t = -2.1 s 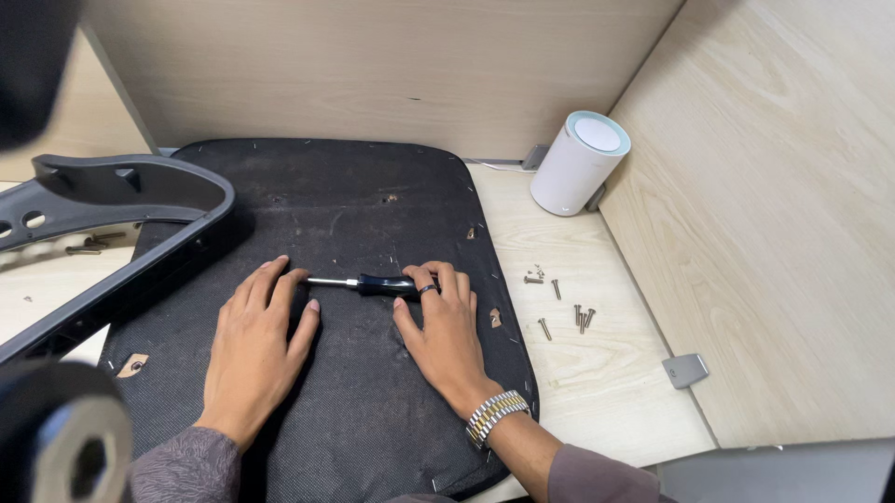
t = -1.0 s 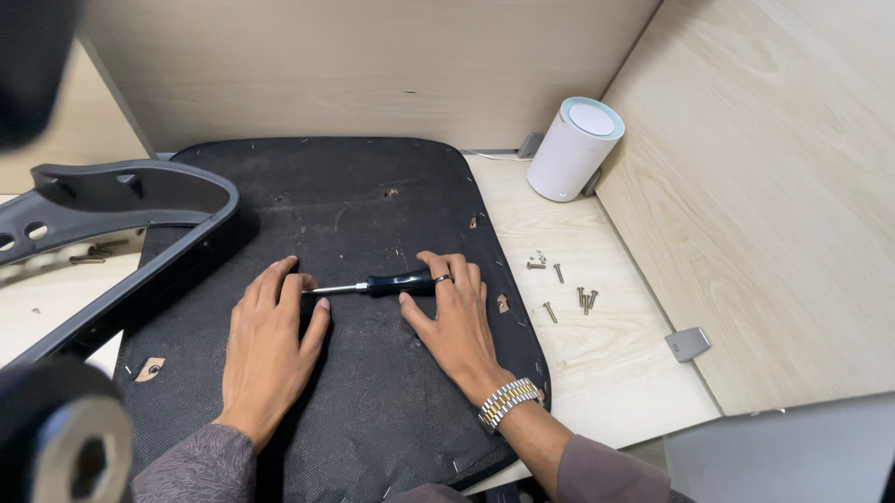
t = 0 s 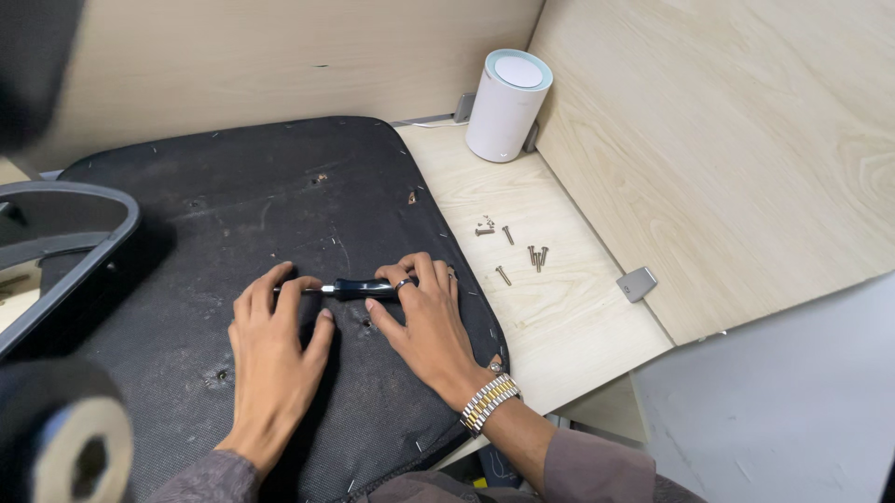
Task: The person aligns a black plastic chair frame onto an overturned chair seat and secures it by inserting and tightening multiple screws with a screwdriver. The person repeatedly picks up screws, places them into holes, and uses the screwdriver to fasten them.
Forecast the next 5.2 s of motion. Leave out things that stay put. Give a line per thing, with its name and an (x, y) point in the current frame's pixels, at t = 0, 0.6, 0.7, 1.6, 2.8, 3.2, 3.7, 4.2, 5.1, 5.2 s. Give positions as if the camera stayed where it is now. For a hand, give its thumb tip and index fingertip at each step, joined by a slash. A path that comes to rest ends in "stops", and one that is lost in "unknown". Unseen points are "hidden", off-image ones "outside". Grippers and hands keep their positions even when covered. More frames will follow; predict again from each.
black-handled screwdriver: (347, 289) (321, 300) (317, 301) (406, 261) (497, 266) stops
black plastic armrest frame: (49, 258) (49, 258) (49, 258) outside outside outside (1, 359) (21, 358) (203, 302) (217, 303)
left hand: (326, 317)/(315, 290) (113, 385)/(102, 365) (100, 399)/(78, 374) (81, 335)/(44, 314) (81, 330)/(35, 310) (104, 349)/(67, 326) (185, 358)/(169, 330) (158, 401)/(126, 387) (152, 390)/(150, 359) (161, 383)/(164, 350)
right hand: (369, 308)/(381, 279) (360, 314)/(368, 272) (352, 322)/(355, 279) (402, 265)/(399, 247) (385, 250)/(384, 232) (197, 334)/(217, 288) (222, 281)/(221, 286) (266, 294)/(254, 302) (411, 266)/(401, 270) (424, 266)/(415, 277)

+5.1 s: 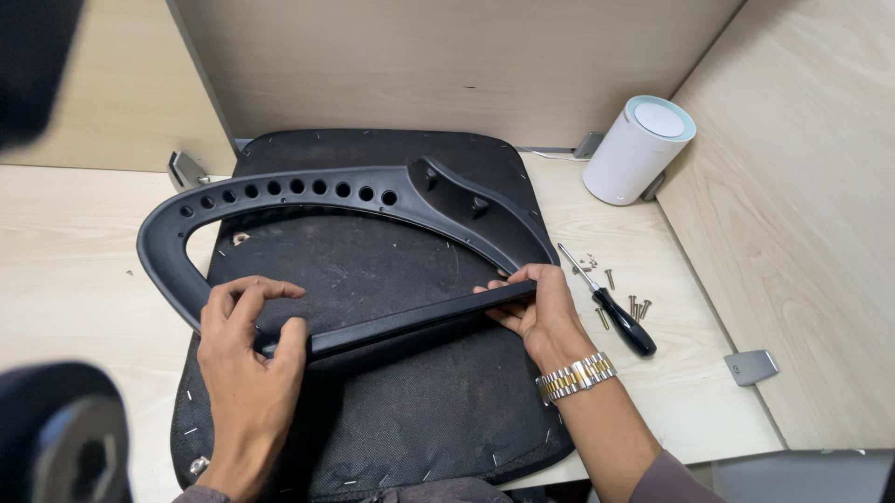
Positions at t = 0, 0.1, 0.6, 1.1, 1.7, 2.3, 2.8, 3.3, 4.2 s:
black plastic armrest frame: (343, 263) (353, 266) (353, 262) (376, 262) (388, 261) (381, 264) (359, 263) stops
left hand: (293, 326)/(295, 300) (302, 322)/(308, 295) (335, 319)/(339, 316) (432, 319)/(418, 314) (295, 276)/(268, 227) (275, 271)/(268, 205) (445, 300)/(442, 281) (447, 297)/(449, 289) (432, 280)/(436, 277)
right hand: (518, 275)/(504, 277) (530, 278)/(515, 287) (548, 283)/(542, 293) (462, 291)/(501, 271) (484, 251)/(498, 231) (471, 267)/(492, 278) (598, 261)/(595, 263) (593, 255)/(591, 253) (476, 232)/(475, 229)

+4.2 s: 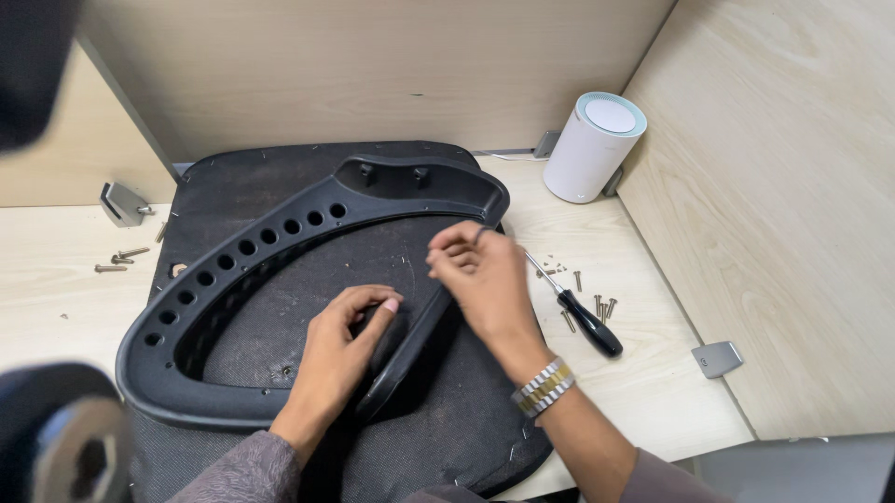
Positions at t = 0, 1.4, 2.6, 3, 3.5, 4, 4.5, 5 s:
black-handled screwdriver: (569, 300) (569, 300) (569, 300) (569, 300) (569, 300) (569, 300) (567, 298) (579, 252)
black plastic armrest frame: (319, 291) (337, 298) (329, 299) (327, 299) (318, 297) (309, 299) stops
small screw: hidden hidden (242, 273) (244, 274) (294, 282) (341, 290) stops
left hand: (391, 307)/(397, 301) (230, 273)/(213, 249) (240, 282)/(201, 251) (241, 283)/(200, 250) (263, 275)/(262, 263) (300, 305)/(302, 289) (342, 301)/(337, 280) (343, 302)/(338, 283)
right hand: (433, 255)/(433, 250) (255, 263)/(260, 261) (249, 265)/(247, 259) (251, 273)/(250, 261) (289, 269)/(291, 267) (379, 244)/(380, 237) (562, 289)/(569, 279) (572, 256)/(578, 240)

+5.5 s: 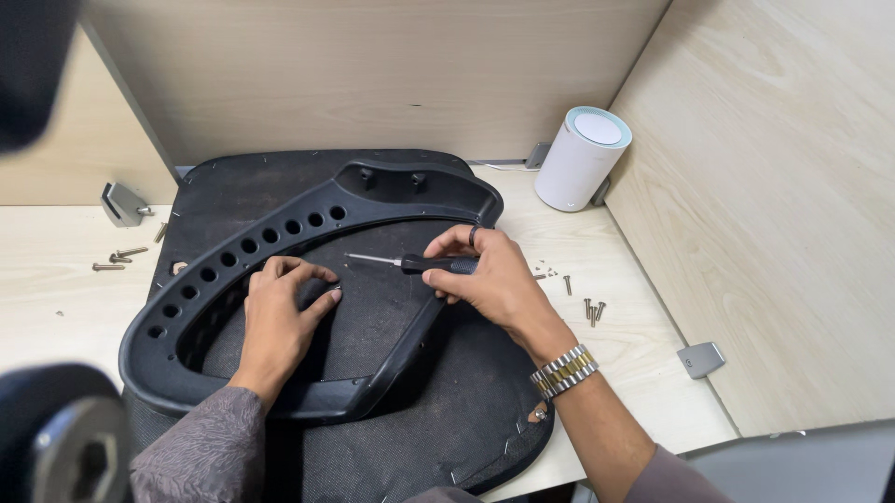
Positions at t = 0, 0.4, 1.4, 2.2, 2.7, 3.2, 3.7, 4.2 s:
black-handled screwdriver: (417, 264) (424, 281) (418, 276) (341, 254) (337, 255) (333, 257) (329, 254) (326, 255)
small screw: (337, 285) (341, 288) (336, 284) (250, 263) stops
left hand: (339, 298)/(332, 281) (338, 298)/(333, 282) (335, 298)/(331, 277) (327, 316)/(311, 293) (323, 309)/(290, 279) (319, 307)/(289, 277) (319, 309)/(290, 281) (319, 309)/(292, 284)
right hand: (427, 275)/(430, 259) (438, 281)/(443, 272) (431, 277)/(436, 269) (361, 245)/(373, 242) (357, 244)/(371, 244) (351, 246)/(367, 245) stops

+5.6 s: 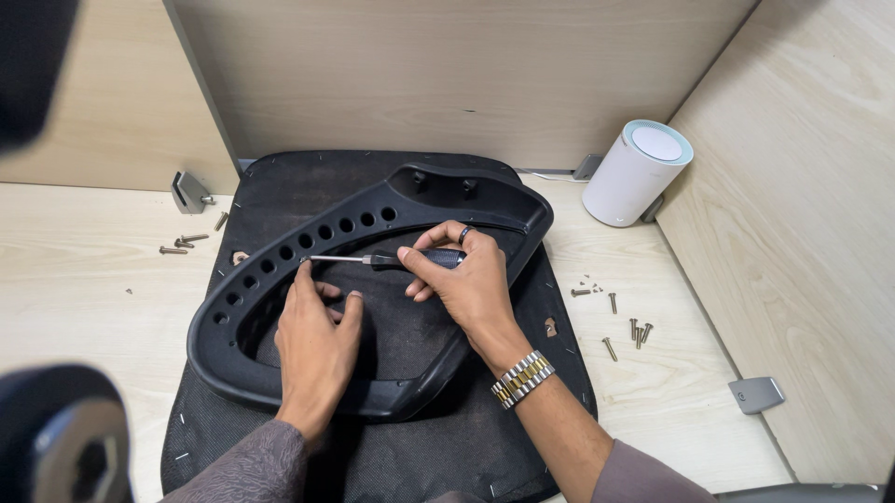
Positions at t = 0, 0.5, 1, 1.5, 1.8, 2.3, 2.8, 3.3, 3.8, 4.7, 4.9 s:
black-handled screwdriver: (389, 260) (389, 260) (387, 260) (386, 258) (371, 253) (353, 226) stops
left hand: (355, 298)/(302, 263) (354, 295)/(301, 266) (355, 294)/(300, 265) (358, 296)/(309, 266) (357, 293)/(330, 272) (331, 277)/(330, 277) (268, 266)/(290, 273) stops
right hand: (402, 252)/(413, 254) (404, 252)/(415, 254) (403, 252)/(414, 254) (399, 252)/(414, 256) (381, 251)/(399, 244) (354, 233)/(361, 199) (367, 227)/(367, 182) (362, 223)/(366, 149) (347, 199)/(362, 172) (368, 201)/(363, 194) (366, 213)/(355, 189)

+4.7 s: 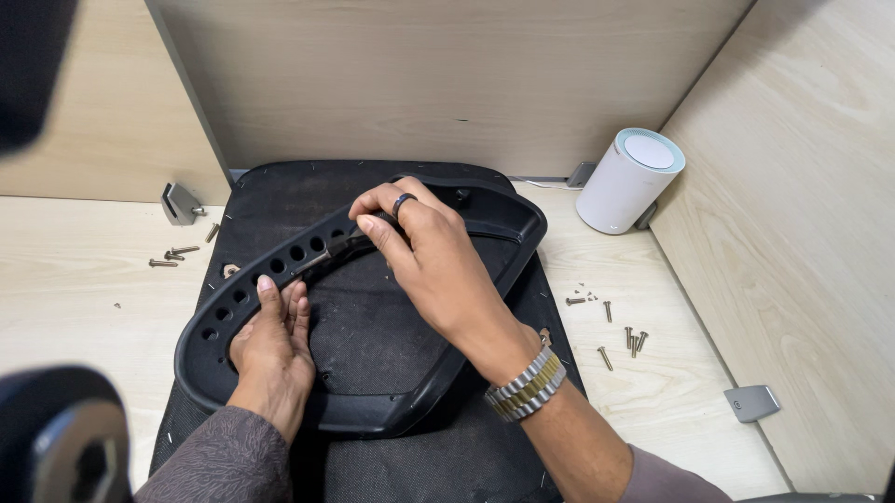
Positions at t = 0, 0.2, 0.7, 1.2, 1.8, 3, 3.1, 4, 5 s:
black-handled screwdriver: (344, 243) (341, 240) (345, 243) (344, 243) (348, 247) (336, 235) (340, 234) (336, 226) (353, 234)
right hand: (357, 217)/(353, 210) (354, 230)/(344, 206) (366, 233)/(368, 205) (349, 219)/(376, 219) (351, 222)/(402, 246) (339, 227)/(355, 207) (343, 212)/(380, 221) (336, 201)/(351, 182) (363, 212)/(391, 209)

